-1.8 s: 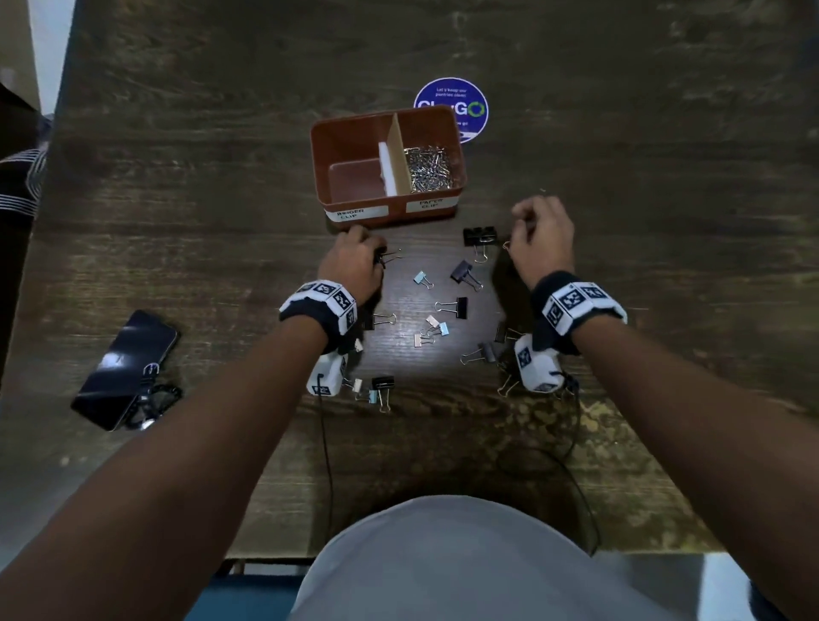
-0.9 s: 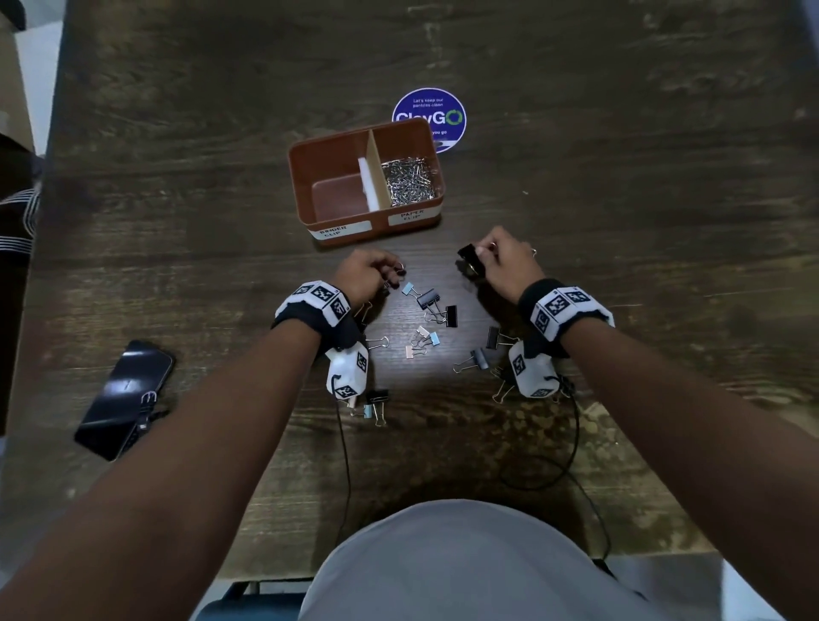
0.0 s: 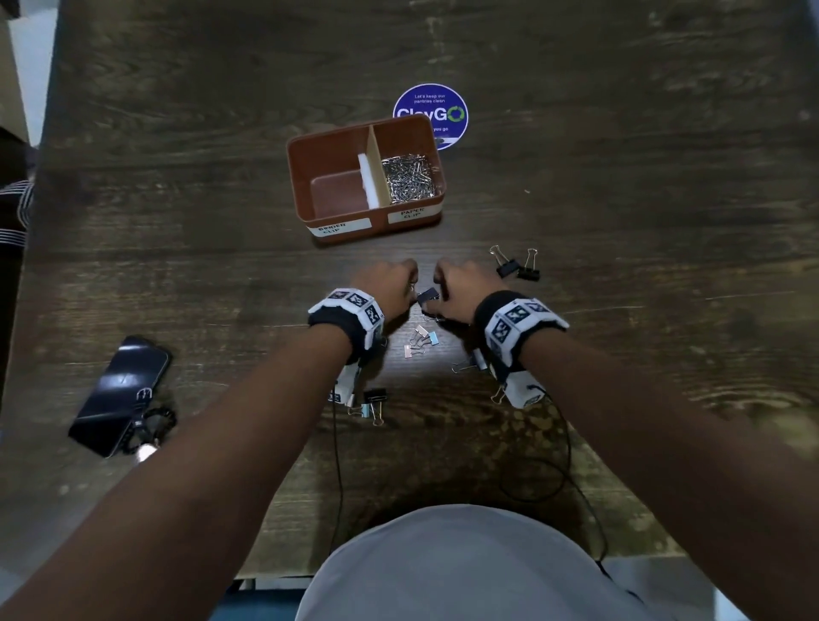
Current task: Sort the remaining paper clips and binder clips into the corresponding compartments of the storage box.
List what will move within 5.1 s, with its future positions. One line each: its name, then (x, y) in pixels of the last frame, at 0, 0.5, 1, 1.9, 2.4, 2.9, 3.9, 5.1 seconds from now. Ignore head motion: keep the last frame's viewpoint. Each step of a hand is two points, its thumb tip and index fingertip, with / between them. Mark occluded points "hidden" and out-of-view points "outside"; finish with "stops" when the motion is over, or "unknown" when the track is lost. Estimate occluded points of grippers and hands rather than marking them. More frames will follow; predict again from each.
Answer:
large black binder clip: (451, 259) (402, 225) (362, 177) (350, 201) stops
small blue binder clip: (394, 277) (372, 261) (348, 243) hidden hidden hidden hidden hidden
black binder clip: (529, 274) (529, 274) (529, 274) (529, 274) (529, 274) (540, 263) (410, 141) hidden
left hand: (414, 289)/(410, 280) (395, 298)/(396, 284) (362, 277)/(346, 279) (359, 274)/(370, 249) (342, 267)/(340, 252) (455, 238)/(465, 229) (362, 175)/(348, 170) (300, 384)/(291, 354)
right hand: (425, 303)/(440, 284) (387, 231)/(403, 217) (330, 111)/(341, 133) (437, 322)/(436, 299) (468, 309)/(458, 296) (526, 264)/(540, 259) (414, 145)/(416, 140) (362, 353)/(351, 318)

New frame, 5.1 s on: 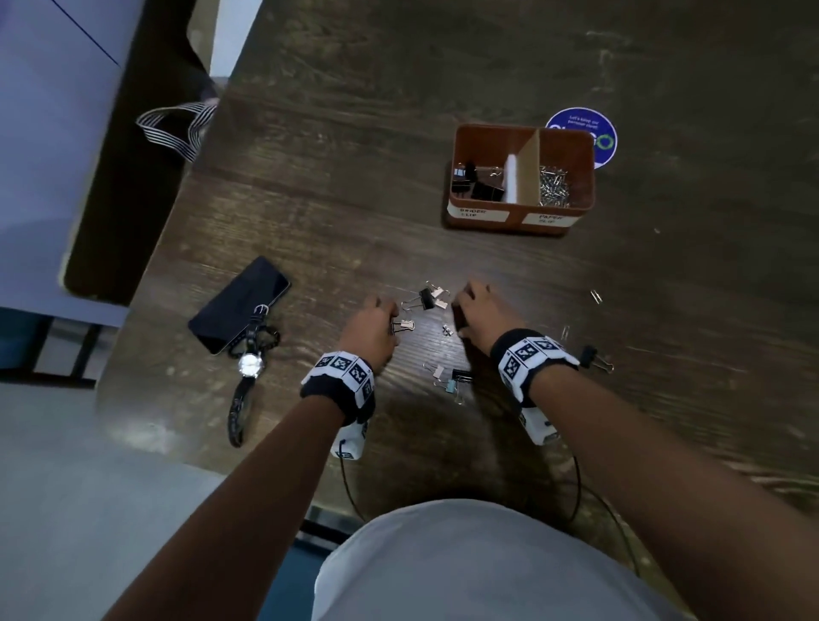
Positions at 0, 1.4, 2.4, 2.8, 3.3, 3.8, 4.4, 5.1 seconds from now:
black binder clip: (462, 375) (462, 375) (462, 375) (462, 375) (462, 375) (461, 374) (496, 371) (503, 357)
small white binder clip: (406, 325) (455, 304) (455, 302) (455, 302) (455, 302) hidden hidden hidden
black binder clip: hidden hidden (487, 236) (499, 251) (492, 278) hidden hidden hidden
left hand: (397, 343)/(395, 314) (449, 293)/(444, 286) (449, 167)/(441, 183) (415, 335)/(411, 326) (423, 327)/(425, 318) (472, 304)/(468, 289) (451, 336)/(440, 318) (432, 339)/(438, 344)
right hand: (461, 332)/(459, 298) (472, 317)/(470, 307) (540, 114)/(522, 138) (518, 277)/(508, 265) (509, 291)/(496, 274) (474, 357)/(473, 360) (504, 396)/(496, 365) (518, 371)/(515, 366)

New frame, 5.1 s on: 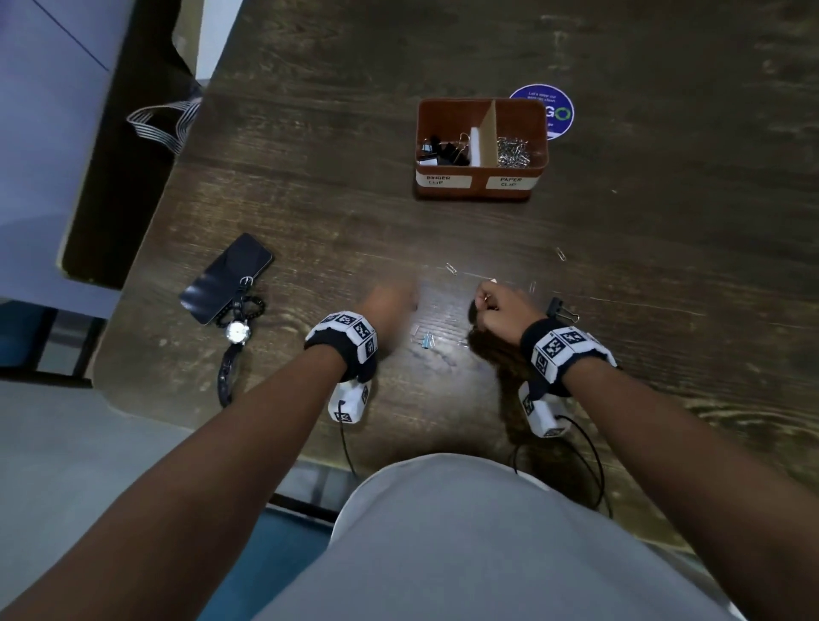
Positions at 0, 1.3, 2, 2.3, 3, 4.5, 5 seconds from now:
black binder clip: (611, 365) (611, 365) (611, 365) (611, 365) (612, 361) (558, 216) hidden
left hand: (405, 298)/(413, 303) (400, 348)/(401, 331) (433, 104)/(440, 120) (461, 114)/(455, 129) (535, 336)/(541, 315) (503, 159)/(505, 164) (447, 68)/(444, 100)
right hand: (485, 319)/(481, 314) (422, 345)/(432, 327) (479, 74)/(481, 104) (528, 135)/(522, 136) (591, 372)/(603, 355) (548, 225)/(558, 220) (502, 100)/(504, 100)

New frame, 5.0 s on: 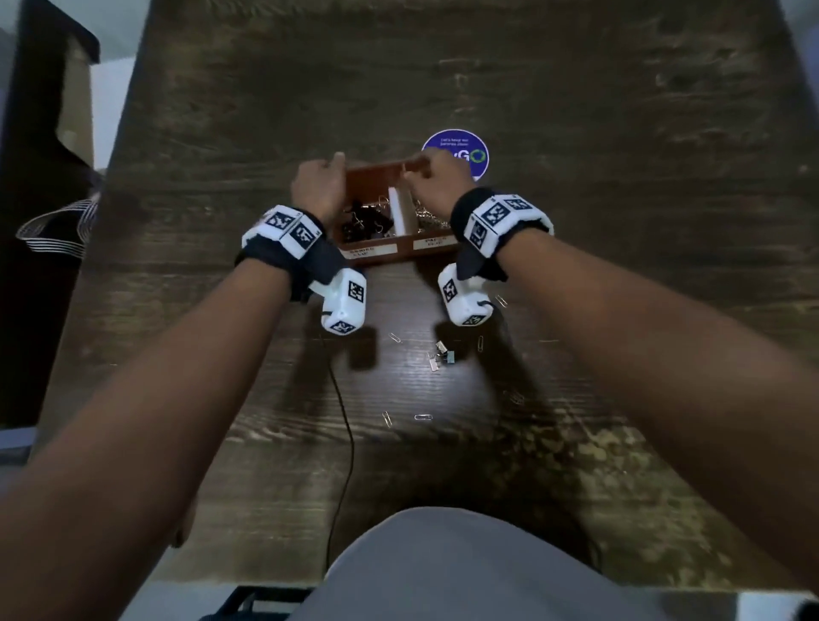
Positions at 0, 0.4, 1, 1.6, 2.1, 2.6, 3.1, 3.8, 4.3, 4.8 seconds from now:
left hand: (342, 152)/(348, 180) (447, 333)/(440, 332) (425, 361)/(422, 351) (357, 222)/(358, 213) (390, 337)/(391, 327) (392, 349)/(389, 347) (393, 355)/(382, 346) (385, 362)/(397, 350) (390, 423)/(390, 407) (385, 420)/(379, 418)
right hand: (406, 173)/(409, 170) (486, 334)/(477, 327) (463, 373)/(459, 359) (409, 227)/(410, 222) (470, 323)/(469, 326) (511, 394)/(512, 379) (524, 408)/(510, 398) (485, 346)/(474, 335) (510, 365)/(498, 355) (527, 377)/(522, 389)

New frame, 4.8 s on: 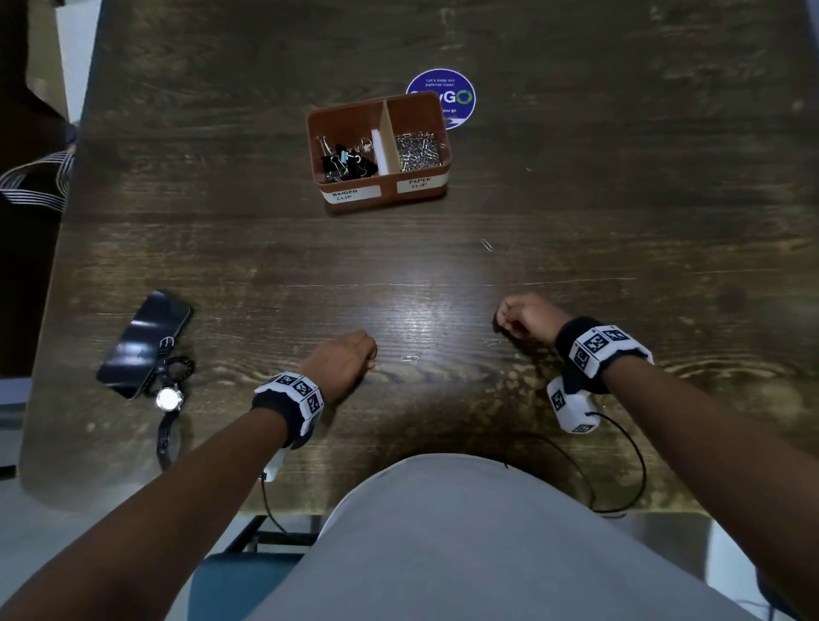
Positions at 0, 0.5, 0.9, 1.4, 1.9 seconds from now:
left hand: (372, 361)/(366, 360) (385, 363)/(400, 341) (411, 357)/(407, 354) (411, 278)/(417, 273) (409, 118)/(424, 133)
right hand: (510, 317)/(504, 327) (493, 349)/(495, 348) (502, 281)/(501, 285) (503, 228)/(499, 237) (500, 263)/(493, 250)

